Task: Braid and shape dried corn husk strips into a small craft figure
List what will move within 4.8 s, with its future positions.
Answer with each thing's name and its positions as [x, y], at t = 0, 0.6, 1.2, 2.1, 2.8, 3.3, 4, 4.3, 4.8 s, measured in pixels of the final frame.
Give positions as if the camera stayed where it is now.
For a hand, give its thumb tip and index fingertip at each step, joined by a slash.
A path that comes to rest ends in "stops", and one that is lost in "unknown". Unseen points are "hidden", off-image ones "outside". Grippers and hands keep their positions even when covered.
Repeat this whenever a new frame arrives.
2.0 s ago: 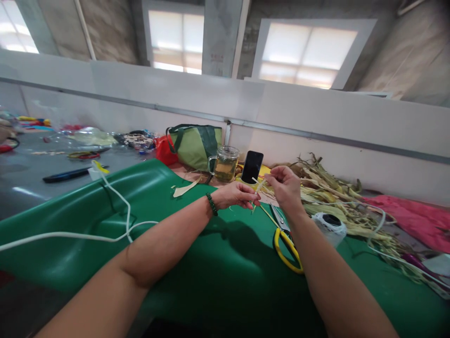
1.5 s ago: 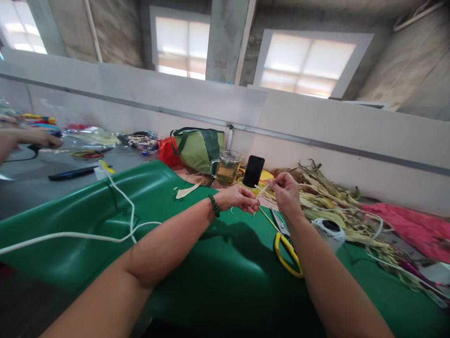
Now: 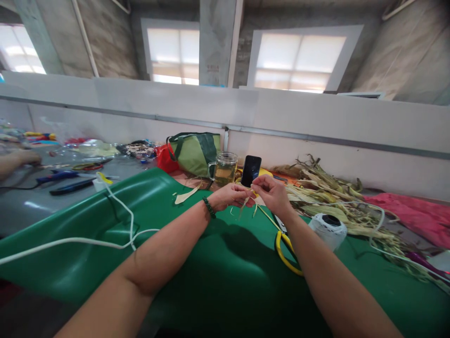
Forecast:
small braided corn husk piece: [251, 192] [250, 193] [251, 190] [246, 186] [250, 187] [249, 188] [247, 184] [252, 187] [246, 193]
left hand: [256, 193]/[255, 199] [256, 196]/[253, 197] [255, 193]/[253, 196] [254, 193]/[250, 188] [255, 198]/[253, 192] [255, 195]/[247, 191] [253, 185]/[255, 184] [254, 188]/[259, 185] [253, 201]/[249, 203]
right hand: [252, 186]/[253, 186] [250, 187]/[251, 194] [253, 180]/[254, 192] [251, 184]/[249, 187] [253, 184]/[252, 188] [250, 188]/[253, 189] [251, 185]/[252, 183] [254, 185]/[259, 181] [251, 190]/[243, 183]

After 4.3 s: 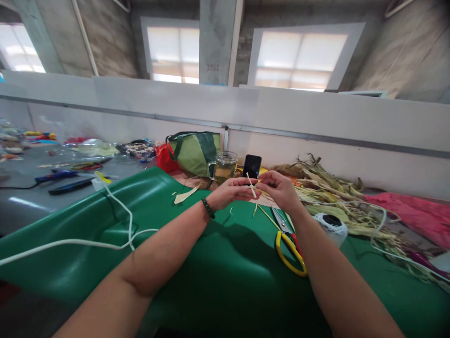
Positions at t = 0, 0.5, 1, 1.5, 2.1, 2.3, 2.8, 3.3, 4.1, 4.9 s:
left hand: [254, 187]/[259, 184] [253, 201]/[248, 203] [250, 187]/[252, 185] [257, 190]/[254, 183] [255, 183]/[250, 182] [256, 184]/[251, 183] [258, 190]/[256, 186] stops
right hand: [254, 185]/[259, 180] [251, 189]/[243, 183] [250, 185]/[248, 187] [252, 185]/[253, 188] [252, 190]/[249, 191] [249, 188]/[248, 191] [252, 185]/[254, 189] [252, 185]/[255, 187] [252, 188]/[252, 187] [251, 186]/[257, 182]

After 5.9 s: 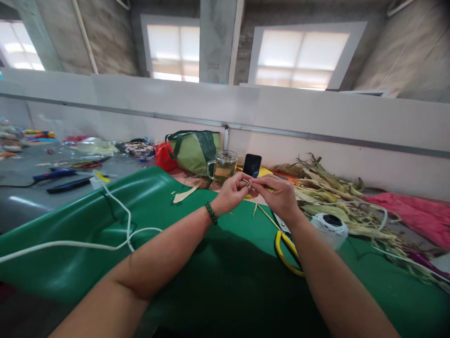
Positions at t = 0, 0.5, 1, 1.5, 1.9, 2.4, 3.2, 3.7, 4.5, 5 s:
left hand: [258, 188]/[253, 183] [259, 190]/[254, 183] [256, 192]/[255, 183] [255, 192]/[255, 180] [254, 193]/[255, 177] [256, 192]/[255, 181] [255, 193]/[250, 189] [258, 196]/[252, 192] [259, 187]/[254, 186] [260, 191]/[255, 194]
right hand: [252, 184]/[248, 184] [251, 186]/[253, 186] [253, 188]/[255, 189] [252, 188]/[252, 189] [253, 188]/[254, 191] [253, 188]/[254, 188] [252, 189]/[257, 190] [254, 191]/[257, 192] [257, 185]/[259, 184] [253, 190]/[255, 187]

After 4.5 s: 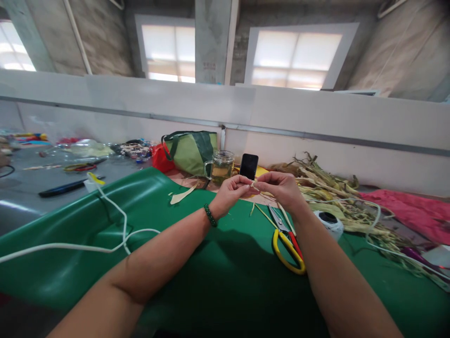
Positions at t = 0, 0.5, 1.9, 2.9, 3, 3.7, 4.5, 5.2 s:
left hand: [255, 186]/[250, 185] [256, 190]/[252, 193] [257, 188]/[252, 193] [246, 186]/[245, 192] [247, 186]/[244, 192] [246, 189]/[248, 192] [252, 187]/[256, 184] [254, 185]/[252, 181]

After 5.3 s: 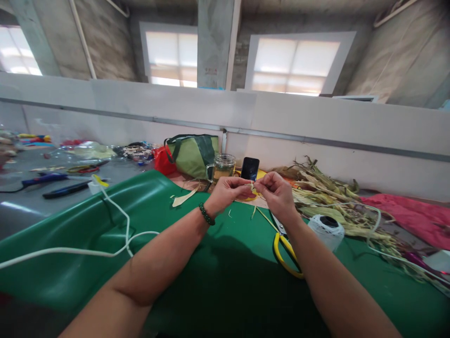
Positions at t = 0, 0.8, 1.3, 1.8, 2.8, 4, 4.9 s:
left hand: [256, 188]/[254, 185] [253, 188]/[255, 172] [254, 189]/[253, 167] [254, 189]/[254, 180] [252, 186]/[252, 184] [254, 191]/[255, 193] [250, 186]/[252, 184]
right hand: [252, 183]/[264, 186] [255, 184]/[251, 181] [252, 184]/[251, 183] [254, 181]/[253, 181] [249, 185]/[261, 186] [257, 182]/[257, 187] [250, 184]/[249, 184]

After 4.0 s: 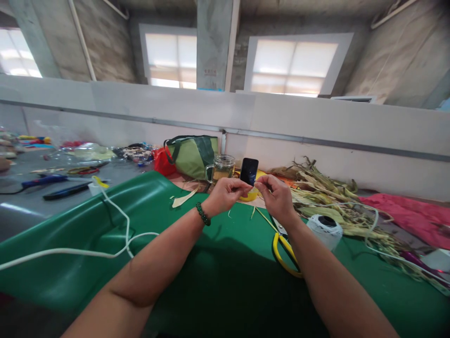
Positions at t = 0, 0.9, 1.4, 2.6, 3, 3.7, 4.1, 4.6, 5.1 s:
small braided corn husk piece: [253, 186] [249, 182] [249, 185] [247, 183] [246, 186] [244, 188] [246, 190] [243, 186] [244, 189]
left hand: [253, 191]/[253, 193] [249, 187]/[251, 185] [248, 193]/[256, 193] [251, 188]/[250, 190] [247, 187]/[251, 187] [249, 194]/[244, 191] [247, 190]/[246, 194] [251, 189]/[248, 185] [250, 188]/[246, 190]
right hand: [256, 183]/[256, 188] [248, 185]/[248, 184] [250, 188]/[251, 193] [249, 185]/[252, 190] [245, 192]/[247, 198] [242, 194]/[242, 201] [246, 197]/[251, 205] [242, 192]/[244, 200] [242, 194]/[247, 202]

